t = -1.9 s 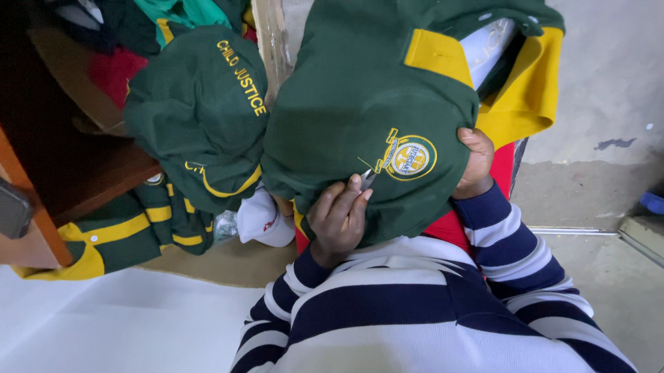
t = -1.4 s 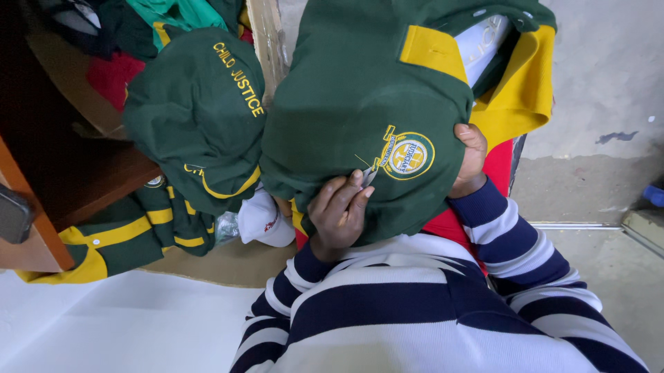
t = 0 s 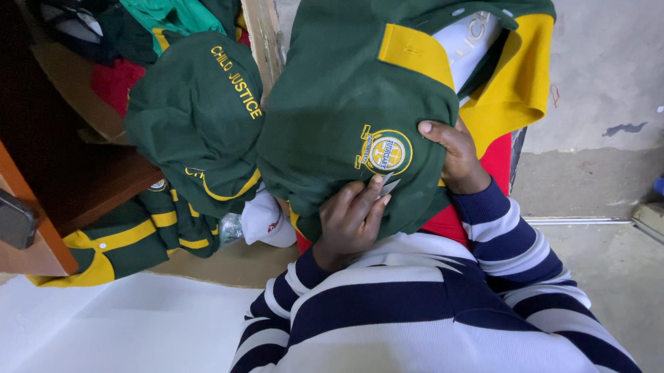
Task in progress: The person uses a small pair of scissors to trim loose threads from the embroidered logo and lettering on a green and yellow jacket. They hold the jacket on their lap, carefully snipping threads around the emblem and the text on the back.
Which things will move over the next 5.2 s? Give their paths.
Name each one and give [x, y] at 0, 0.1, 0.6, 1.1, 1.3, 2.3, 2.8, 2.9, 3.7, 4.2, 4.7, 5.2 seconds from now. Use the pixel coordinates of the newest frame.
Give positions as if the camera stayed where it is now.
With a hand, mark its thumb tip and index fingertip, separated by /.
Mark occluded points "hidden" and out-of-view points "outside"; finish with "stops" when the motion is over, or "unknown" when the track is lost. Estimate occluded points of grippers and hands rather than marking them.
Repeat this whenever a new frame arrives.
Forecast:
left hand: [387, 203]/[381, 187] [388, 202]/[382, 185] [390, 198]/[390, 185] [386, 195]/[380, 181] [386, 194]/[383, 182] [380, 198]/[377, 180] [381, 199]/[377, 181] [380, 197]/[375, 179] [378, 195]/[372, 181] [374, 195]/[371, 183] [376, 197]/[373, 186] [374, 192]/[375, 181]
right hand: [423, 133]/[421, 106] [423, 134]/[421, 106] [418, 131]/[412, 105] [425, 134]/[419, 107] [420, 135]/[413, 105] [424, 130]/[412, 108] [425, 132]/[414, 114] stops

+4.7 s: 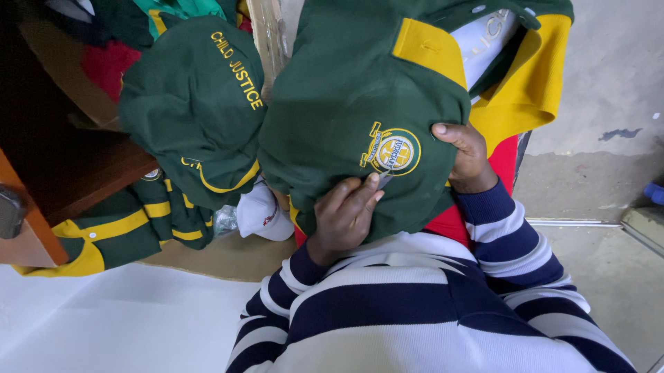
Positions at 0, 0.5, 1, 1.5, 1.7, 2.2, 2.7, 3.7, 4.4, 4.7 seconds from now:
left hand: [381, 196]/[379, 184] [380, 191]/[382, 180] [378, 197]/[376, 180] [377, 199]/[377, 181] [378, 198]/[378, 180] [377, 199]/[376, 180] [376, 199]/[377, 178] [372, 195]/[368, 180] [377, 190]/[372, 174] [372, 188]/[370, 170]

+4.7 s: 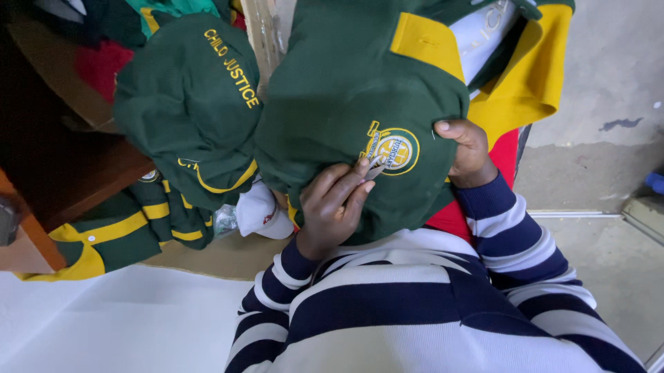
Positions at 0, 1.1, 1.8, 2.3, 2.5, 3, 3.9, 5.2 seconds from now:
green and yellow embroidered jacket: [392, 102] [393, 103] [395, 103] [394, 101] [395, 102] [393, 102] [397, 78] [451, 78]
pink thread snips: [366, 174] [365, 165] [369, 166] [369, 172] [371, 170] [368, 168] [408, 247] hidden
left hand: [372, 186]/[370, 168] [370, 180]/[368, 163] [372, 181]/[372, 164] [375, 185]/[375, 165] [378, 185]/[378, 164] [370, 183]/[370, 166] [416, 253]/[450, 238] [469, 183]/[484, 153]
right hand: [437, 135]/[414, 111] [439, 138]/[414, 109] [436, 140]/[410, 108] [435, 138]/[410, 109] [437, 136]/[411, 110] [439, 136]/[415, 107] [444, 123]/[422, 104] [475, 142]/[476, 119]

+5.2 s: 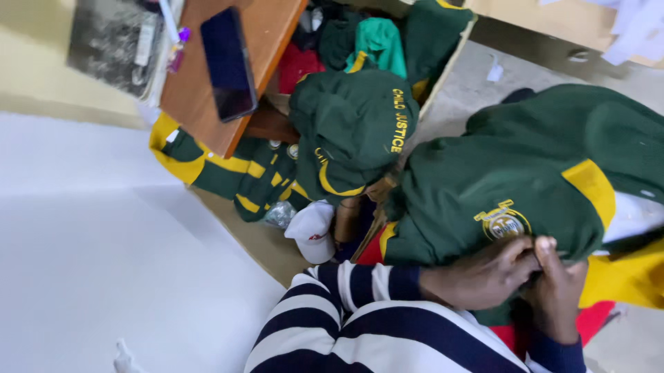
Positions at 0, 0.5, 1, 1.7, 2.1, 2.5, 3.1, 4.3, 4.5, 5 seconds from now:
green and yellow embroidered jacket: [534, 192] [518, 184] [485, 184] [490, 176] stops
pink thread snips: hidden [507, 255] [491, 255] [495, 256] [496, 254] [495, 254] [497, 254] [507, 256] stops
purple lighter: [179, 50] [143, 71] [174, 158] [463, 206] [469, 208] [465, 208] [467, 198] [464, 201] stops
left hand: [530, 274]/[554, 253] [142, 100]/[141, 83] [170, 163]/[195, 168] [471, 194]/[466, 224] [477, 201]/[472, 224] [467, 196]/[464, 224] [487, 204]/[466, 222] [471, 201]/[450, 216] [477, 205]/[456, 219] [472, 201]/[450, 219]
right hand: [541, 245]/[545, 229] [520, 236]/[527, 205] [497, 239]/[514, 206] [530, 241]/[546, 214] [528, 237]/[542, 209] [525, 235]/[537, 207] [529, 236]/[539, 208] [534, 228]/[519, 208] stops

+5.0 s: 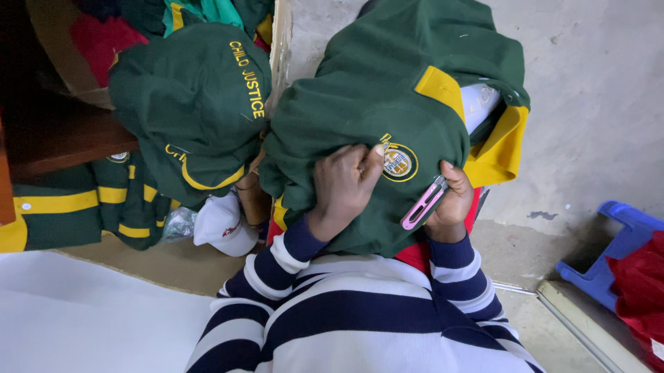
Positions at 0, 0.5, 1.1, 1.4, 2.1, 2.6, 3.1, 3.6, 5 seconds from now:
green and yellow embroidered jacket: [403, 118] [402, 118] [402, 119] [401, 118] [399, 120] [405, 124] [402, 130] [403, 132] [402, 137]
pink thread snips: [425, 203] [425, 203] [429, 201] [428, 201] [427, 186] [366, 160] [357, 157] [358, 150] [369, 151]
purple lighter: [376, 155] [373, 152] [370, 160] [375, 167] [396, 239] stops
left hand: [382, 154]/[365, 178] [372, 141]/[359, 165] [374, 160]/[354, 178] [391, 170]/[371, 188] [426, 221]/[423, 197] [374, 174]/[374, 162] [363, 176]/[377, 159] [362, 168]/[378, 162] [374, 164]/[381, 161]
right hand: [447, 168]/[431, 151] [446, 169]/[430, 149] [446, 166]/[427, 147] [445, 165]/[426, 148] [432, 160]/[431, 134] [399, 181]/[403, 143] [424, 183]/[415, 155] [422, 183]/[410, 152] [426, 178]/[414, 151]

